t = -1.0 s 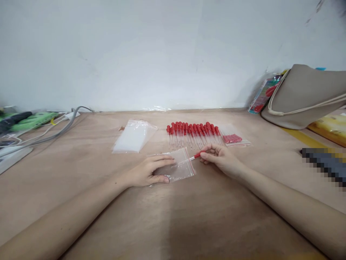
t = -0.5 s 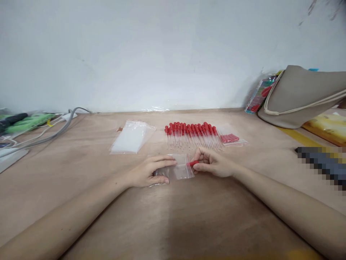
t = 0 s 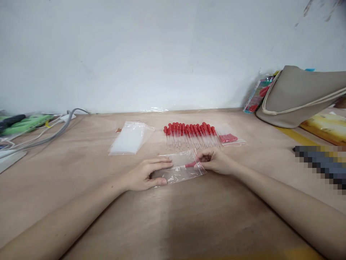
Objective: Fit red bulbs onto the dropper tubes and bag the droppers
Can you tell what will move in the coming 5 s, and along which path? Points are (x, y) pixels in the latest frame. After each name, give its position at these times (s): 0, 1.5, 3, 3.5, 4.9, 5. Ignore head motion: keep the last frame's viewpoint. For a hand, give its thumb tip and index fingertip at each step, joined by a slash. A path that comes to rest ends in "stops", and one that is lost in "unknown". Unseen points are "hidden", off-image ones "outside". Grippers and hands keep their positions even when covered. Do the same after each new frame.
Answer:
red-bulb dropper: hidden (211, 143) (182, 170) stops
red-bulb dropper: hidden hidden (197, 134) (198, 124) (189, 163) (187, 164)
left hand: (166, 183)/(175, 165) (165, 179)/(177, 170) (167, 179)/(176, 163) (167, 177)/(177, 164) (167, 177)/(177, 158) (167, 177)/(176, 158)
right hand: (195, 167)/(195, 166) (214, 126)/(217, 126) (196, 130)/(196, 132) (194, 119)/(195, 119) (199, 164)/(204, 161) (197, 163)/(200, 162)

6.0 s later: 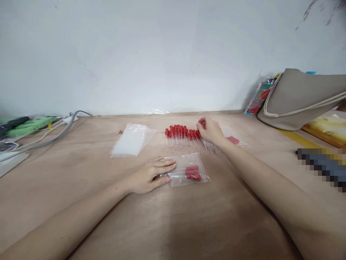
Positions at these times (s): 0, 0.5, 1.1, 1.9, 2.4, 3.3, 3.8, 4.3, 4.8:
red-bulb dropper: (203, 130) (211, 150) (197, 160) (182, 164) stops
red-bulb dropper: hidden hidden hidden hidden (203, 130) (211, 153) (202, 157) (188, 165) (182, 163)
left hand: (169, 180)/(179, 165) (168, 179)/(178, 165) (168, 179)/(176, 157) (168, 180)/(178, 164) (168, 179)/(176, 167) (169, 179)/(176, 170) (169, 178)/(177, 167) (169, 178)/(178, 166) (168, 178)/(177, 169)
right hand: (199, 124)/(200, 123) (216, 141)/(222, 143) (201, 162)/(206, 159) (204, 143)/(202, 145) (198, 126)/(200, 127) (218, 141)/(221, 144) (210, 151)/(213, 151) (196, 163)/(197, 161) (205, 160)/(200, 161)

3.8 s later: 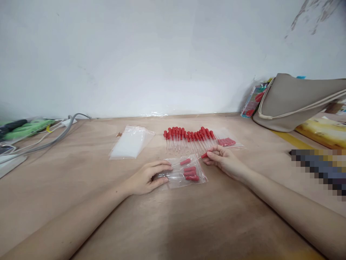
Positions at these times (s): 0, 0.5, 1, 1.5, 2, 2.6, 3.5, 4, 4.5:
red-bulb dropper: (199, 158) (185, 166) (180, 165) stops
red-bulb dropper: hidden hidden hidden (207, 134) (213, 133) (206, 155) (196, 164) (181, 167) (180, 168)
right hand: (207, 153)/(210, 153) (194, 164)/(195, 162) (202, 161)/(198, 163) (201, 128)/(203, 126) (212, 123)/(215, 122) (213, 143)/(215, 145) (204, 161)/(208, 159) (196, 165)/(196, 158) (194, 164)/(194, 164)

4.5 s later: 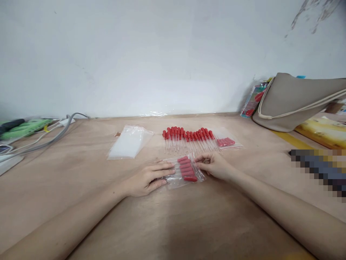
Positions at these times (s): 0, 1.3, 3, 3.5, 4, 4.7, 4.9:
clear zip bag: (182, 171) (182, 171) (228, 139) stops
clear zip bag: hidden (127, 141) (130, 141) (178, 172) (180, 171) (182, 171) (179, 171)
red-bulb dropper: hidden (234, 154) hidden (214, 152) (213, 155) (195, 168) (193, 167)
left hand: (165, 182)/(178, 172) (164, 182)/(174, 167) (132, 145)/(133, 149) (159, 195)/(172, 174) (160, 179)/(170, 168) (162, 181)/(171, 165) (163, 181)/(172, 167)
right hand: (193, 164)/(193, 164) (223, 133)/(226, 134) unknown

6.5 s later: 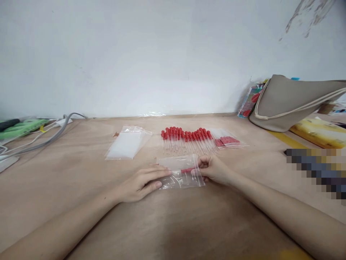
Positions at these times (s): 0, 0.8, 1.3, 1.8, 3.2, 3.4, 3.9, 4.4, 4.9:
red-bulb dropper: hidden (201, 135) (207, 153) (185, 163) (180, 175) stops
red-bulb dropper: hidden hidden hidden hidden (199, 140) (196, 140) (199, 142) (198, 141) (210, 154)
left hand: (161, 186)/(174, 175) (162, 181)/(171, 171) (161, 180)/(170, 170) (161, 180)/(169, 163) (162, 181)/(172, 171) stops
right hand: (191, 176)/(196, 174) (198, 131)/(197, 130) (215, 136)/(219, 138) (196, 161)/(198, 159) (197, 136)/(196, 137) (193, 134)/(193, 136) (195, 139)/(195, 138) (195, 138)/(194, 137) (214, 136)/(218, 137)

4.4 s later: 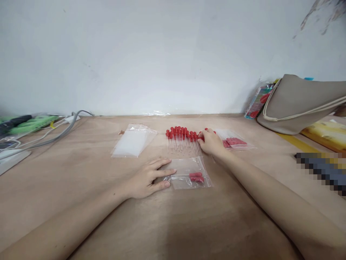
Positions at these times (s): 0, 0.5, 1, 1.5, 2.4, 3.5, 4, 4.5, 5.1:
red-bulb dropper: (203, 142) (216, 155) (200, 165) (189, 169) (184, 169) stops
red-bulb dropper: hidden hidden hidden hidden (203, 140) (204, 157) (190, 165) (183, 167) (183, 165)
left hand: (168, 184)/(177, 171) (168, 185)/(177, 172) (169, 184)/(175, 160) (169, 184)/(175, 163) (169, 184)/(178, 174) (168, 184)/(178, 168) (169, 184)/(177, 164) (168, 183)/(177, 164) (169, 184)/(177, 167)
right hand: (200, 138)/(199, 137) (220, 137)/(224, 138) (206, 164)/(211, 162) (199, 167)/(201, 175) (203, 136)/(201, 134) (209, 150)/(212, 151) (199, 166)/(199, 161) (198, 163)/(196, 164) (202, 141)/(203, 141)

